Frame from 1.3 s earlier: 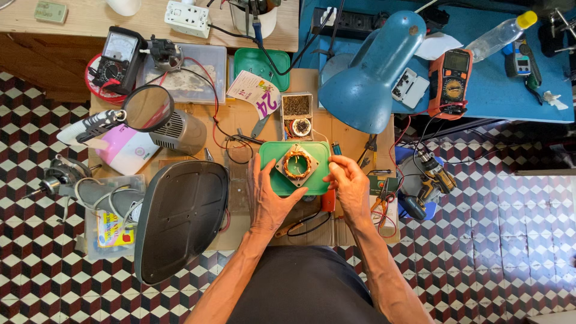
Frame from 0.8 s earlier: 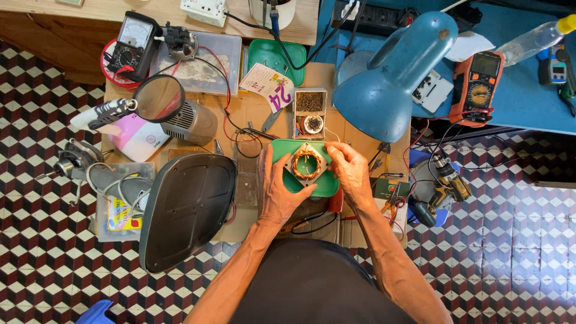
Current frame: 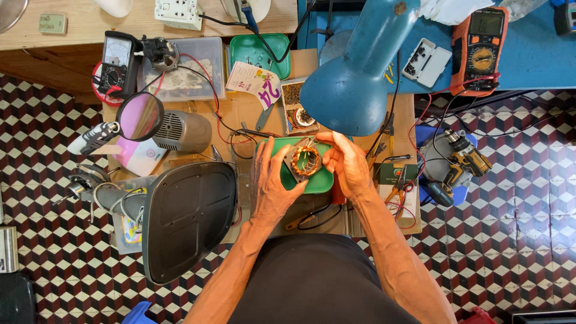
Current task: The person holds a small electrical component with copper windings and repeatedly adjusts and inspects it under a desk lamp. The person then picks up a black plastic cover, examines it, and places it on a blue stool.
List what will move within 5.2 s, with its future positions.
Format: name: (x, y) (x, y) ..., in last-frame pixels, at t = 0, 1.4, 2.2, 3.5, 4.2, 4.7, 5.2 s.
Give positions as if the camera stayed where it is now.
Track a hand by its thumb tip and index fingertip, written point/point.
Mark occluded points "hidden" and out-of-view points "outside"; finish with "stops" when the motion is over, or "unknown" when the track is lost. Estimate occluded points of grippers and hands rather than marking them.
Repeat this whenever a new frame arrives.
small motor stator with copper windings: (304, 160) (304, 159) (299, 160) (303, 162) (302, 158) (302, 156) (322, 142)
left hand: (304, 182)/(286, 146) (304, 182)/(285, 145) (304, 183)/(279, 146) (303, 184)/(287, 147) (304, 183)/(284, 145) (308, 178)/(285, 140) (324, 162)/(306, 125)
right hand: (339, 132)/(320, 136) (326, 142)/(318, 140) (321, 142)/(314, 142) (335, 138)/(319, 141) (322, 144)/(317, 140) (325, 139)/(319, 138) (351, 127)/(349, 133)

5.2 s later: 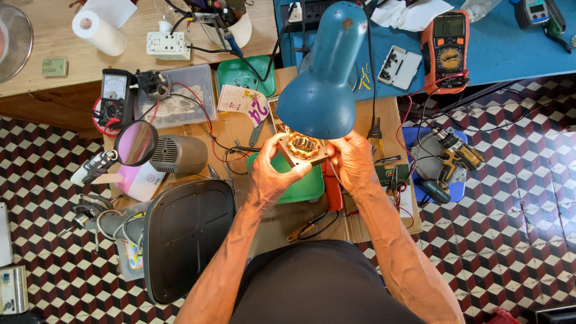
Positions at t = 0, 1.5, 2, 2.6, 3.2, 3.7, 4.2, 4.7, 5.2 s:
small motor stator with copper windings: (304, 148) (299, 165) (299, 169) (299, 169) (300, 171) (299, 171) (296, 171) stops
left hand: (307, 167)/(287, 134) (309, 193)/(278, 149) (310, 195)/(281, 152) (306, 196)/(279, 154) (307, 198)/(283, 155) (305, 199)/(281, 157) (301, 198)/(278, 155) stops
right hand: (330, 132)/(329, 138) (315, 155)/(312, 141) (313, 149)/(309, 143) (318, 149)/(311, 144) (319, 151)/(312, 145) (318, 153)/(312, 147) (315, 152)/(309, 147) stops

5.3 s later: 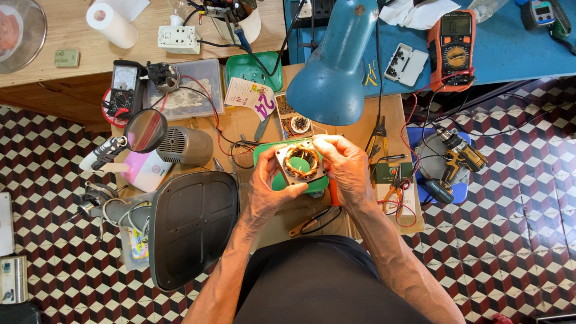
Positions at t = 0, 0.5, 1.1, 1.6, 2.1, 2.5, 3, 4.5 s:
small motor stator with copper windings: (300, 163) (300, 164) (301, 168) (300, 169) (294, 160) (293, 157) (287, 154) (288, 156)
left hand: (304, 187)/(285, 145) (304, 189)/(283, 146) (306, 197)/(283, 151) (305, 196)/(283, 150) (299, 182)/(281, 143) (287, 171)/(277, 138) (257, 142)/(284, 137) (258, 138)/(297, 141)
right hand: (319, 142)/(313, 139) (320, 144)/(314, 139) (325, 150)/(318, 142) (324, 151)/(318, 142) (315, 146)/(309, 144) (315, 144)/(309, 142) (335, 148)/(323, 144) (311, 158)/(310, 150)

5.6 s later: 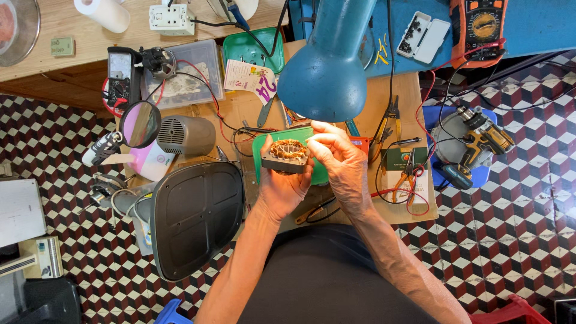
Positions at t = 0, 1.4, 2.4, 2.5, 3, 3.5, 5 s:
small motor stator with copper windings: (286, 156) (286, 157) (283, 163) (283, 163) (284, 162) (284, 165) (298, 146)
left hand: (263, 139)/(303, 147) (264, 139)/(301, 149) (248, 145)/(296, 140) (248, 143)/(299, 139) (252, 143)/(298, 142) (258, 146)/(293, 151) (275, 127)/(311, 137)
right hand: (315, 145)/(310, 140) (315, 151)/(310, 147) (317, 171)/(313, 167) (317, 175)/(312, 170) (313, 172)/(309, 168) (315, 157)/(309, 153) (325, 130)/(321, 130)

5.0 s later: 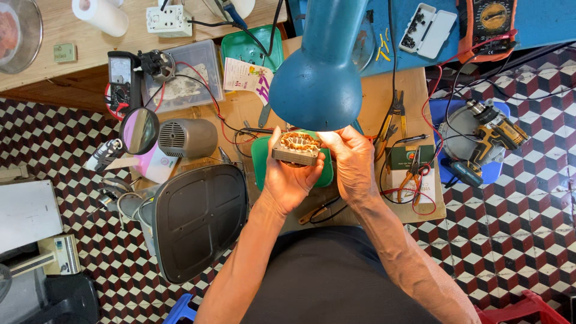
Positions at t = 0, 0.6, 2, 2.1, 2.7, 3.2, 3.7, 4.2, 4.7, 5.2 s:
left hand: (272, 129)/(310, 138) (272, 124)/(309, 128) (269, 127)/(312, 135) (269, 128)/(311, 135) (266, 129)/(309, 134) (266, 129)/(307, 134) (266, 128)/(304, 132) (264, 130)/(301, 135) (257, 133)/(294, 132) (253, 134)/(292, 129)
right hand: (324, 131)/(320, 131) (327, 129)/(323, 129) (326, 132)/(321, 133) (327, 132)/(322, 133) (327, 134)/(323, 134) (329, 134)/(326, 135) (330, 134)/(325, 134) (328, 135)/(323, 136) (331, 146)/(332, 135) (311, 156)/(314, 147)

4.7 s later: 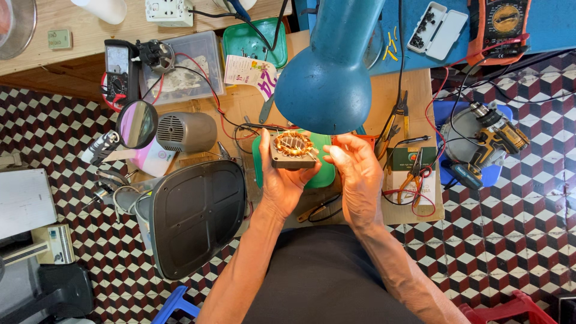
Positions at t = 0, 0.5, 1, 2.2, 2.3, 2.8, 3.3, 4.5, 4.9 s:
right hand: (337, 151)/(337, 139) (316, 161)/(319, 151) (319, 156)/(322, 151) (319, 159)/(318, 154) (320, 159)/(320, 154) (324, 161)/(323, 155) (326, 160)/(326, 147) (324, 149)/(319, 144) (322, 140)/(317, 138)

